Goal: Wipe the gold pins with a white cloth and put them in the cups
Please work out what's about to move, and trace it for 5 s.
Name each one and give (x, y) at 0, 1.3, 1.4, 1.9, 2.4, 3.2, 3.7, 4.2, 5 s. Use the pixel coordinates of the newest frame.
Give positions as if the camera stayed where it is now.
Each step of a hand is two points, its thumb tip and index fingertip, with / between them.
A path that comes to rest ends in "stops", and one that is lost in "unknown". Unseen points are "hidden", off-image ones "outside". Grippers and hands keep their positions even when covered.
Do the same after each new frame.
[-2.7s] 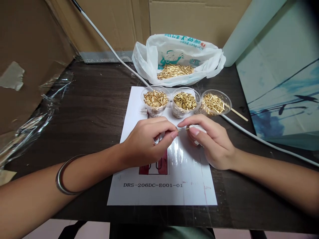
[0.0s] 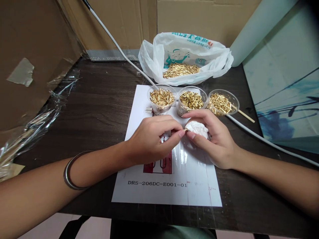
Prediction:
crumpled white cloth: (197, 129) (207, 130) (207, 130) (212, 43) (188, 49) (174, 78) (205, 97) (202, 106) (207, 90)
long gold pin: (185, 130) (184, 126) (184, 126) (182, 53) hidden hidden hidden hidden hidden
small gold pin: hidden hidden hidden hidden hidden hidden (173, 113) (175, 119) hidden
left hand: (182, 134)/(182, 137) (181, 130)/(182, 129) (182, 131)/(182, 129) (183, 137)/(183, 135) (181, 136)/(183, 136) (180, 135)/(181, 137) (182, 128)/(180, 128) (179, 126)/(178, 128) (180, 135)/(176, 135)
right hand: (190, 136)/(186, 116) (192, 130)/(191, 125) (190, 132)/(190, 127) (195, 52)/(191, 57) (177, 66)/(178, 63) (160, 97)/(161, 96) (181, 108)/(185, 111) (186, 112)/(191, 121) (195, 101)/(191, 101)

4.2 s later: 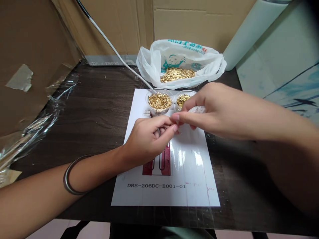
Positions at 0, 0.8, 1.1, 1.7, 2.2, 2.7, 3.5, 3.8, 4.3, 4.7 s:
crumpled white cloth: (197, 110) (202, 93) (204, 89) (211, 81) (223, 114) (206, 142) (202, 139) (206, 138) (200, 144) (198, 147)
small gold pin: (172, 122) hidden hidden hidden hidden (179, 136) (180, 134) (180, 131) (180, 138) (179, 132)
small gold pin: hidden hidden hidden (190, 95) (191, 120) (183, 136) (183, 134) (182, 134) hidden hidden
left hand: (177, 128)/(176, 130) (178, 137)/(174, 137) (178, 135)/(173, 135) (176, 137)/(175, 140) (177, 143)/(174, 141) (177, 136)/(173, 136) (178, 137)/(180, 138) (176, 133)/(177, 135) (177, 137)/(175, 143) (177, 139)/(174, 144)
right hand: (182, 115)/(188, 123) (191, 105)/(187, 104) (192, 99)/(188, 101) (197, 88)/(192, 90) (199, 120)/(197, 118) (190, 142)/(187, 138) (188, 138)/(185, 136) (188, 139)/(187, 131) (184, 143)/(186, 128) (183, 147)/(179, 134)

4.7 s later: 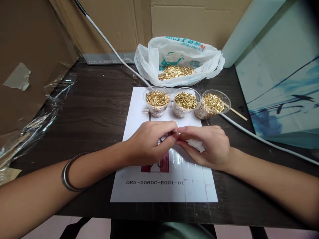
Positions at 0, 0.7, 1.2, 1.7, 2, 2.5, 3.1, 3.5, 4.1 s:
crumpled white cloth: (195, 144) (196, 129) (190, 133) (190, 129) (189, 130) (187, 130) (185, 132) (190, 138) (190, 139)
small gold pin: (176, 130) (175, 120) (179, 124) (179, 124) (180, 127) (179, 128) (179, 127) (179, 129) (179, 131)
left hand: (175, 137)/(172, 142) (174, 123)/(172, 123) (176, 127)/(175, 125) (176, 129)/(175, 126) (178, 132)/(176, 129) (178, 133)/(175, 130) (178, 131)/(175, 129) (176, 133)/(175, 137) (176, 134)/(177, 138)
right hand: (181, 144)/(176, 132) (183, 135)/(178, 122) (180, 138)/(174, 125) (181, 131)/(182, 139) (182, 133)/(182, 139) (183, 132)/(182, 141) (184, 130)/(183, 140) (187, 129)/(189, 142) (188, 130)/(189, 143)

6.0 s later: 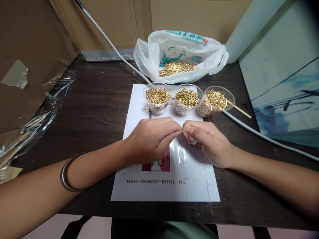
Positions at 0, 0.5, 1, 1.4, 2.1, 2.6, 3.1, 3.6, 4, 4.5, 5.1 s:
crumpled white cloth: (193, 140) (194, 139) (192, 140) (190, 139) (189, 135) (189, 136) (260, 82) (238, 91) (237, 91) (246, 82) (201, 136)
small gold pin: (184, 130) (185, 130) (184, 131) (183, 130) (183, 126) (182, 128) (186, 131) (185, 127) (185, 126) (184, 126) (181, 124)
small gold pin: hidden hidden hidden hidden hidden hidden hidden hidden hidden (217, 86) (180, 130)
left hand: (176, 135)/(179, 137) (177, 134)/(180, 135) (177, 134)/(178, 135) (176, 133)/(176, 134) (176, 131)/(178, 132) (179, 134)/(179, 131) (184, 134)/(172, 137) (178, 131)/(181, 129) (177, 130)/(178, 129) (177, 130)/(175, 131) (176, 130)/(176, 129)
right hand: (187, 127)/(192, 143) (187, 128)/(194, 143) (187, 128)/(194, 143) (187, 127)/(193, 142) (188, 123)/(189, 138) (186, 125)/(189, 138) (243, 82)/(225, 83) (216, 100)/(215, 96) (214, 100)/(213, 96) (219, 92)/(223, 88) (183, 135)/(181, 132)

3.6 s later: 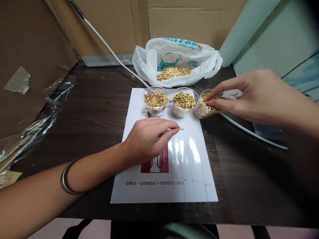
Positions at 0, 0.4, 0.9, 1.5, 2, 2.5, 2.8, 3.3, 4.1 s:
crumpled white cloth: (232, 94) (231, 94) (238, 86) (198, 137) (210, 131) (210, 130) (209, 130) (209, 130) (203, 132)
small gold pin: hidden hidden (211, 89) (178, 132) (184, 124) (184, 125) (183, 125) (183, 125) (179, 130)
right hand: (212, 103)/(210, 99) (209, 103)/(209, 99) (214, 95)/(218, 92) (181, 137)/(179, 134) (189, 128)/(188, 125) (188, 128)/(187, 125) (188, 128)/(187, 125) (188, 128)/(187, 125) (184, 132)/(183, 131)

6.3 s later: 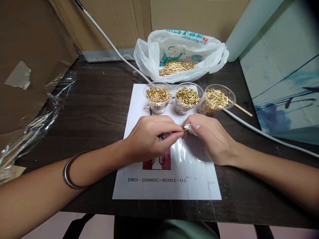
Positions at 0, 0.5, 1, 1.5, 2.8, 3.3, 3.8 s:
crumpled white cloth: (190, 129) (197, 126) (191, 134) (189, 134) hidden hidden hidden
right hand: (193, 124)/(187, 136) (188, 131)/(188, 133) (191, 126)/(191, 138) (189, 126)/(191, 138) (183, 133)/(188, 139) stops

